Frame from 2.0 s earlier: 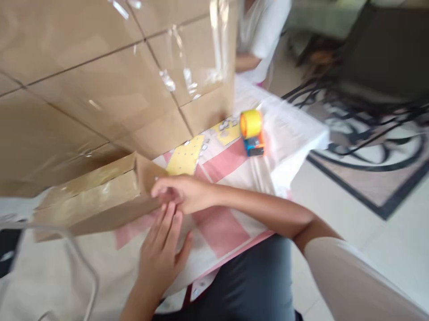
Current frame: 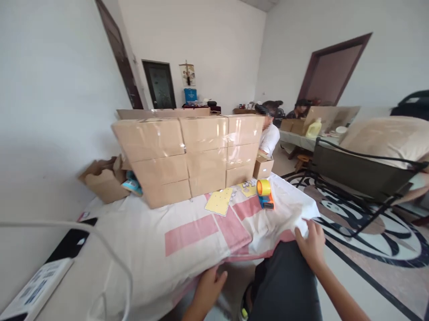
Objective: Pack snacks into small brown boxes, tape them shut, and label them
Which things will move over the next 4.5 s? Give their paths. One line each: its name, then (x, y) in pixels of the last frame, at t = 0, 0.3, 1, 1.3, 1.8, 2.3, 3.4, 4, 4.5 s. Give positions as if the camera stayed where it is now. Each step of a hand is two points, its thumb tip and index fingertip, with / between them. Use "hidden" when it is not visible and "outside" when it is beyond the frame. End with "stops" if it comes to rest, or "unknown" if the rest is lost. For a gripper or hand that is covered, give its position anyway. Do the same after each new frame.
left hand: (224, 274)/(224, 266) (220, 273)/(228, 269) (234, 320)/(254, 309) (97, 214)/(75, 208) (98, 187)/(92, 189) (91, 219)/(80, 220) (99, 220)/(100, 219) (86, 235)/(85, 232) (90, 234)/(90, 228)
right hand: (296, 225)/(299, 217) (294, 279)/(296, 253) unknown

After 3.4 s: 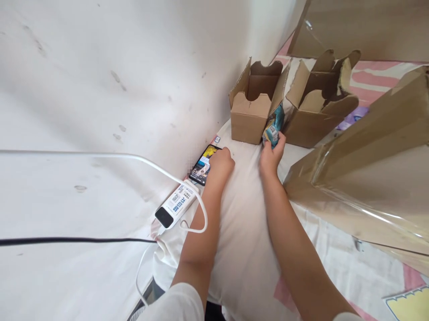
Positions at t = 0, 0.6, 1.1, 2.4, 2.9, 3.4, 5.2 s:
small brown cardboard box: (253, 104) (253, 104) (253, 104) hidden outside outside hidden
blue snack bag: (274, 126) (273, 124) (273, 126) outside outside hidden hidden
left hand: (226, 160)/(227, 156) (214, 169)/(214, 164) (216, 169)/(217, 160) unknown
right hand: (267, 142)/(276, 131) (267, 143)/(276, 131) (267, 142)/(275, 130) outside outside unknown

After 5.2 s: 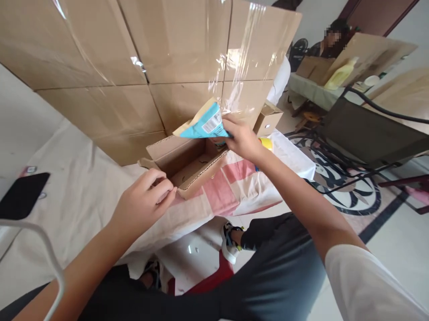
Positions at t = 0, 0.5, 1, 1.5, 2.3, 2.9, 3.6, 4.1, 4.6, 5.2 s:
small brown cardboard box: (188, 163) (194, 167) (180, 177) (182, 171) (183, 170) (171, 171) stops
blue snack bag: (203, 124) (188, 170) (182, 183) hidden hidden hidden hidden hidden hidden hidden
orange and blue tape dispenser with yellow roll: (265, 145) (265, 145) (265, 145) (265, 145) (259, 155) (220, 190) (229, 173) (240, 166) (247, 162) (250, 163)
left hand: (171, 188)/(169, 194) (163, 187)/(151, 200) (136, 192)/(120, 188) (148, 179)/(134, 162) (168, 181)/(163, 163) (204, 213)/(202, 199) (209, 218)/(208, 232) (219, 239)/(211, 253) (199, 210)/(201, 208) (170, 185)/(166, 183)
right hand: (220, 137)/(211, 137) (207, 164)/(201, 168) (237, 154)/(231, 152) (214, 164)/(211, 140) (257, 141)/(257, 143) (218, 202)/(214, 196) (237, 184)/(233, 187) unknown

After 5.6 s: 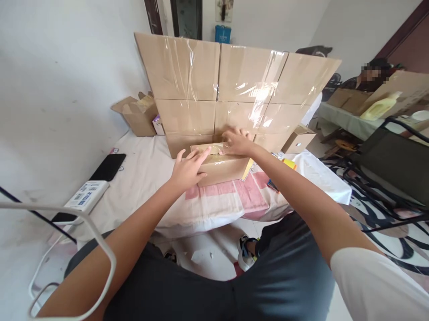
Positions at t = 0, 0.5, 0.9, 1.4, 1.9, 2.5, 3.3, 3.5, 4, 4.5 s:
small brown cardboard box: (221, 164) (218, 168) (220, 165) (223, 164) (224, 162) (219, 165) (291, 144) (304, 140) (298, 134) (298, 134)
left hand: (205, 172)/(209, 148) (214, 176)/(222, 163) (215, 176)/(222, 163) (216, 175)/(224, 162) (216, 175)/(224, 161) (214, 175)/(218, 161) (199, 178)/(211, 169) (202, 184)/(207, 184) (185, 163)/(183, 169) (139, 127)/(127, 129)
right hand: (221, 151)/(223, 137) (269, 147)/(267, 142) (281, 157)/(279, 155) (283, 156)/(280, 153) (289, 149)/(286, 150) (245, 177)/(237, 173) unknown

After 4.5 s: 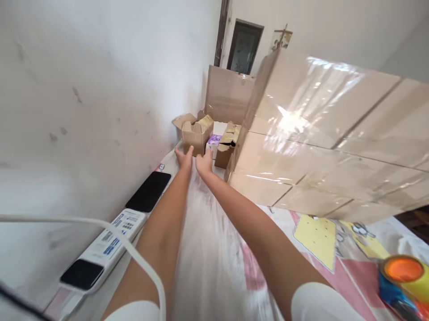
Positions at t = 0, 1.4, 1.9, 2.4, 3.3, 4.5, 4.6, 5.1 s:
small brown cardboard box: (196, 134) hidden (313, 282) (331, 284) (301, 259) (280, 246) (280, 249) (276, 245)
purple and white snack packet: (213, 144) outside (336, 296) hidden hidden hidden hidden hidden
right hand: (196, 157)/(201, 143) (363, 300)/(363, 299) outside/(329, 265) unknown

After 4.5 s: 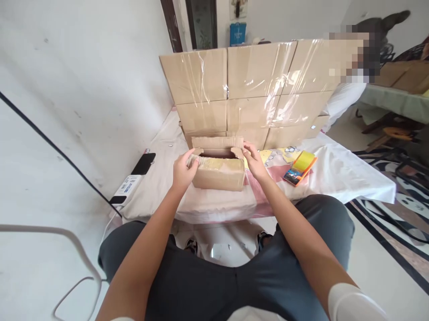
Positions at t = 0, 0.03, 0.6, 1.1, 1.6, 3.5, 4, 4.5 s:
orange and blue tape dispenser with yellow roll: (300, 168) (300, 168) (300, 168) (295, 164) (278, 186) hidden (295, 180) (295, 180)
left hand: (197, 159)/(195, 150) (197, 159)/(194, 149) (217, 172)/(215, 157) (239, 175)/(240, 168) (269, 193)/(267, 201) (274, 236)/(268, 239) (260, 212)/(258, 213) (251, 203)/(249, 203)
right hand: (243, 149)/(239, 144) (243, 150)/(239, 145) (305, 155)/(323, 145) (290, 162)/(288, 163) (279, 192)/(270, 192) unknown

